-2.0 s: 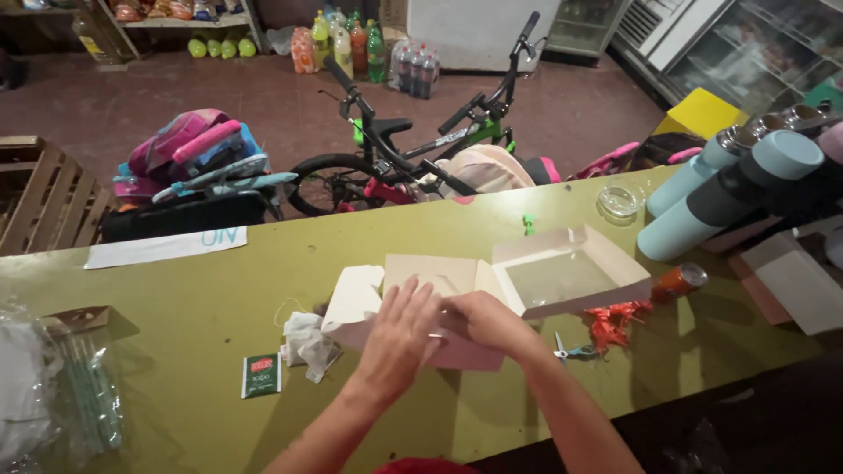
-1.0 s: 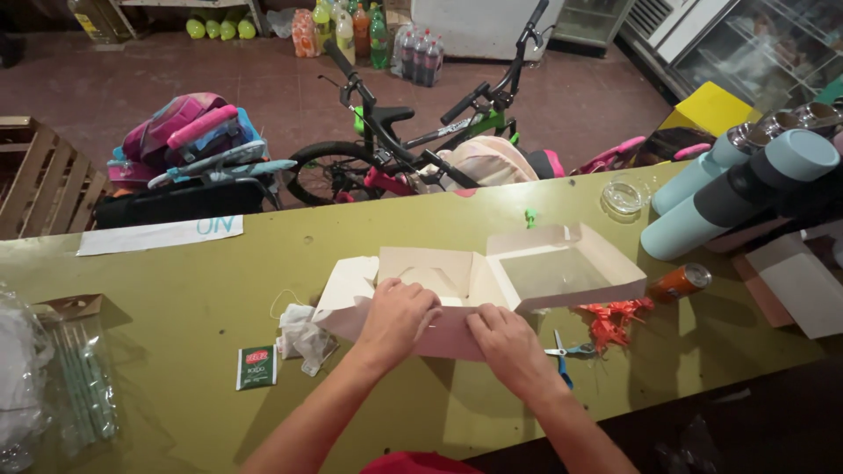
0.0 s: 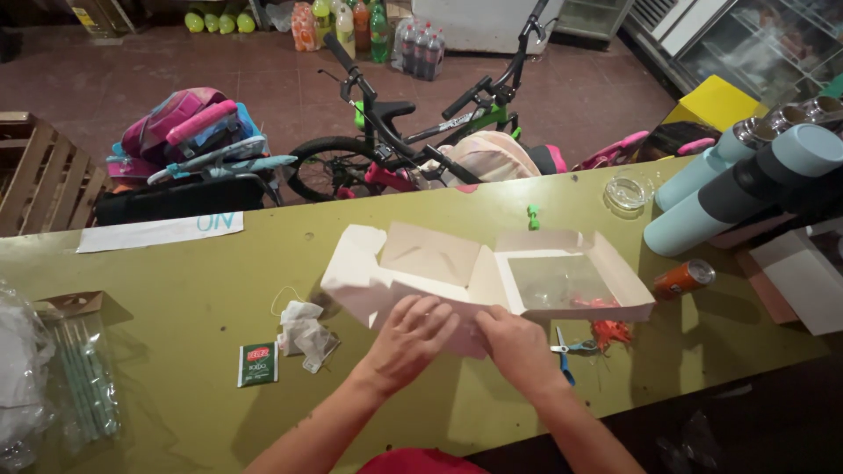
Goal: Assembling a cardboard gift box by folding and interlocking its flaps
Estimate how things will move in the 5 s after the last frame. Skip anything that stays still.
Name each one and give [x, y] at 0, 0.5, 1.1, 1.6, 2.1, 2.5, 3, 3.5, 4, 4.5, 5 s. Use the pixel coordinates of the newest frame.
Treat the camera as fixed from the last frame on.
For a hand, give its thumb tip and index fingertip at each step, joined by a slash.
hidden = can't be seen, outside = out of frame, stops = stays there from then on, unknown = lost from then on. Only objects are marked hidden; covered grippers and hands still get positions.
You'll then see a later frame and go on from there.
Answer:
white cardboard gift box with window lid: [477, 284] [483, 291] [478, 285] [476, 284] [479, 286] [487, 281] [480, 293] [472, 300] [455, 311] [453, 312] [459, 284]
left hand: [437, 334]/[455, 316] [443, 331]/[446, 325] [454, 316]/[441, 315] [450, 311]/[438, 312] [451, 314]/[438, 311] [442, 311]/[431, 308] [416, 312]/[414, 319] [394, 300]/[389, 313] [363, 302]/[368, 302] [432, 374]/[441, 359] [473, 375]/[474, 370]
right hand: [473, 331]/[488, 333] [475, 342]/[481, 333] [475, 336]/[480, 342] [476, 338]/[469, 334] [477, 335]/[480, 341] [475, 333]/[485, 323] [540, 334]/[538, 325] [485, 374]/[488, 362] [469, 435]/[480, 400] [520, 462]/[511, 463] [509, 380]/[511, 366]

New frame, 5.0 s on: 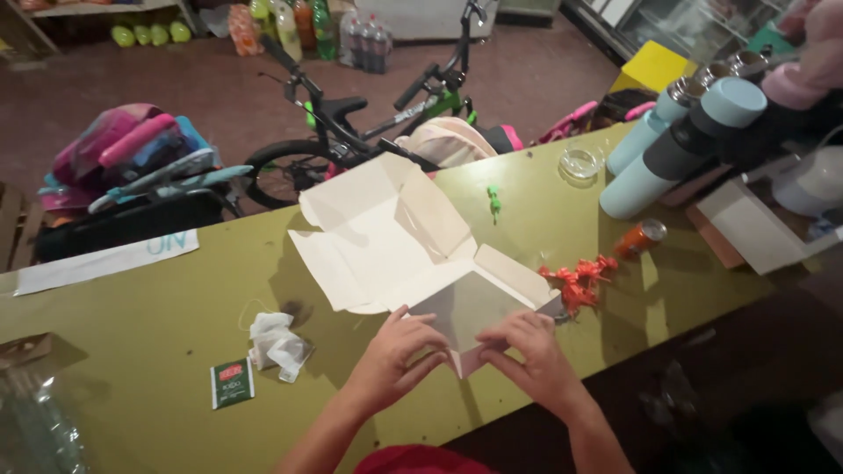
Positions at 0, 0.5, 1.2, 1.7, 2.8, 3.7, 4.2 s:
white cardboard gift box with window lid: [421, 270] [408, 262] [426, 254] [421, 254] stops
left hand: [445, 357]/[446, 352] [420, 331]/[427, 317] [478, 319]/[481, 321] [483, 324]/[483, 325] [491, 329]/[472, 332] stops
right hand: [481, 356]/[481, 342] [485, 331]/[482, 326] [521, 337]/[524, 333] [510, 340]/[516, 338] [492, 344]/[499, 333] [488, 342]/[503, 336] [490, 342]/[490, 339]

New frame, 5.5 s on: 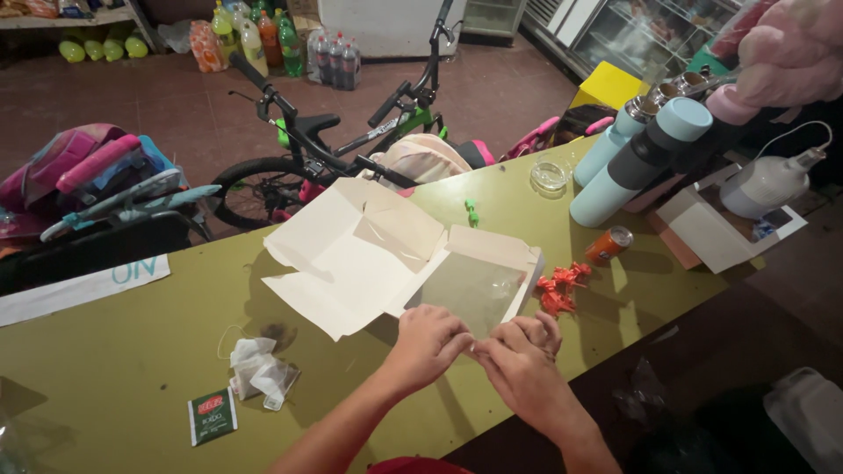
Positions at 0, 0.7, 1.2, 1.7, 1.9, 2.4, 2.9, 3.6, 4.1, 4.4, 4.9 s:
white cardboard gift box with window lid: [406, 270] [403, 268] [401, 268] [401, 263] [399, 265] [404, 263] [394, 277] [386, 265] [360, 278] [364, 287] [365, 271]
left hand: [471, 334]/[465, 348] [471, 329]/[463, 344] [466, 326]/[461, 342] [458, 333]/[452, 335] [458, 344]/[440, 342] [437, 341]/[434, 326] [370, 346]/[364, 325] [348, 336]/[314, 295] [376, 371]/[361, 361] [373, 387]/[360, 383] [345, 391]/[360, 378]
right hand: [477, 356]/[481, 354] [466, 345]/[484, 353] [462, 351]/[474, 350] [483, 347]/[491, 342] [488, 340]/[496, 338] [459, 348]/[464, 348] [499, 338]/[523, 262] [444, 326]/[449, 295] [383, 374]/[386, 325] [382, 365]/[385, 360] [378, 368]/[372, 366]

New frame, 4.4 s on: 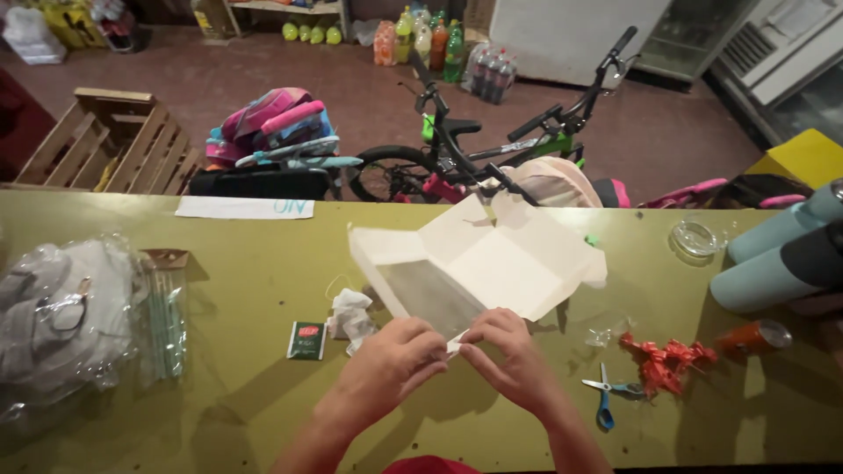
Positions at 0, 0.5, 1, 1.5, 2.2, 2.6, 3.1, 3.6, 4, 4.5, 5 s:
white cardboard gift box with window lid: [468, 274] [473, 261] [466, 265] [472, 266] [478, 268] [488, 267] [471, 269] [482, 286] [493, 294] [486, 307] [477, 307]
left hand: [448, 365]/[438, 356] [422, 358]/[440, 351] [433, 352]/[426, 346] [433, 354]/[435, 346] [430, 356]/[433, 348] [432, 363]/[434, 353] [424, 336]/[419, 330] [414, 371]/[416, 380] [459, 405]/[451, 411] [408, 414]/[411, 419] [396, 412]/[394, 419]
right hand: [460, 350]/[463, 347] [455, 353]/[450, 348] [448, 343]/[445, 336] [448, 338]/[444, 336] [445, 339]/[441, 335] [447, 335]/[445, 333] [448, 344]/[453, 331] [462, 378]/[466, 376] [475, 405]/[472, 388] [461, 412]/[463, 388] [500, 360]/[512, 328]

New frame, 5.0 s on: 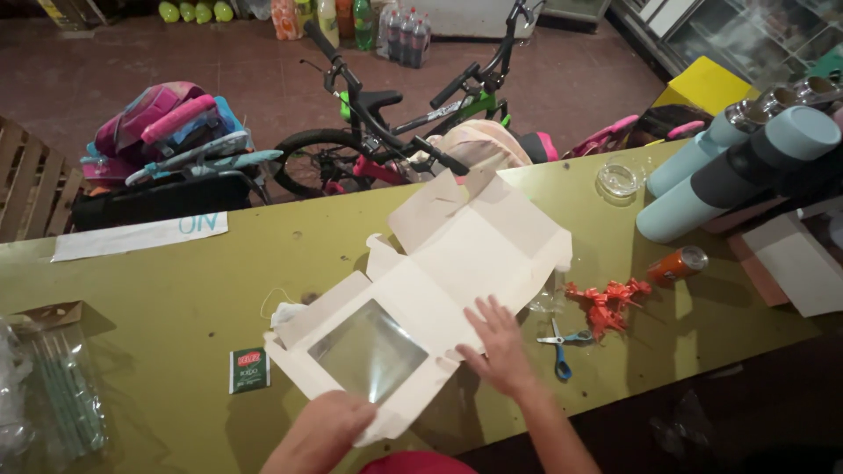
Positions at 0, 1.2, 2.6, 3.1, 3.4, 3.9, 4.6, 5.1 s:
white cardboard gift box with window lid: [424, 296] [396, 300] [383, 301] [385, 294] [385, 293] [380, 290] [380, 291] [375, 299]
left hand: [360, 424]/[359, 433] [211, 377]/[220, 370] [476, 210]/[460, 230] [463, 233]/[460, 225] [461, 231]/[465, 219] [461, 231]/[466, 222] [469, 248]/[477, 238] [476, 275]/[475, 242]
right hand: [457, 345]/[464, 309] [520, 318]/[555, 290] [506, 356]/[492, 332] [488, 360]/[480, 336] [509, 352]/[493, 331] [504, 354]/[491, 332] [490, 367]/[486, 335] [492, 385]/[487, 339]

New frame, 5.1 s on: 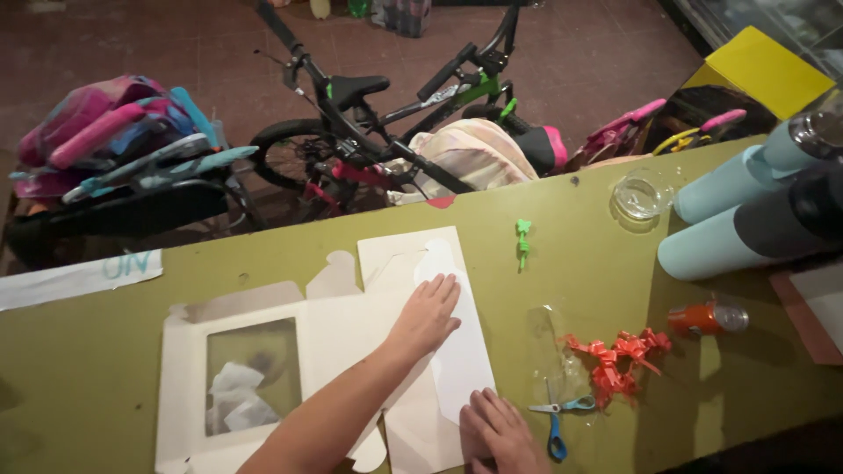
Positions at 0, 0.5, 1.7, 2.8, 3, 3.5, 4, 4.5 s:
white cardboard gift box with window lid: [336, 355] [348, 351] [334, 370] [455, 347] [456, 344] [451, 343] [450, 345] [450, 360]
left hand: [458, 323]/[458, 284] [367, 357]/[364, 334] [217, 463]/[227, 437] [432, 430]/[410, 361] [433, 414]/[419, 356] [427, 397]/[420, 352] [419, 396]/[417, 355] [418, 409]/[417, 364]
right hand: [472, 459]/[466, 407] [462, 411]/[458, 380] [455, 413]/[452, 384] [420, 443]/[407, 428] [420, 425]/[421, 445] [431, 416]/[441, 443] [432, 417]/[427, 435] [411, 459]/[413, 464]

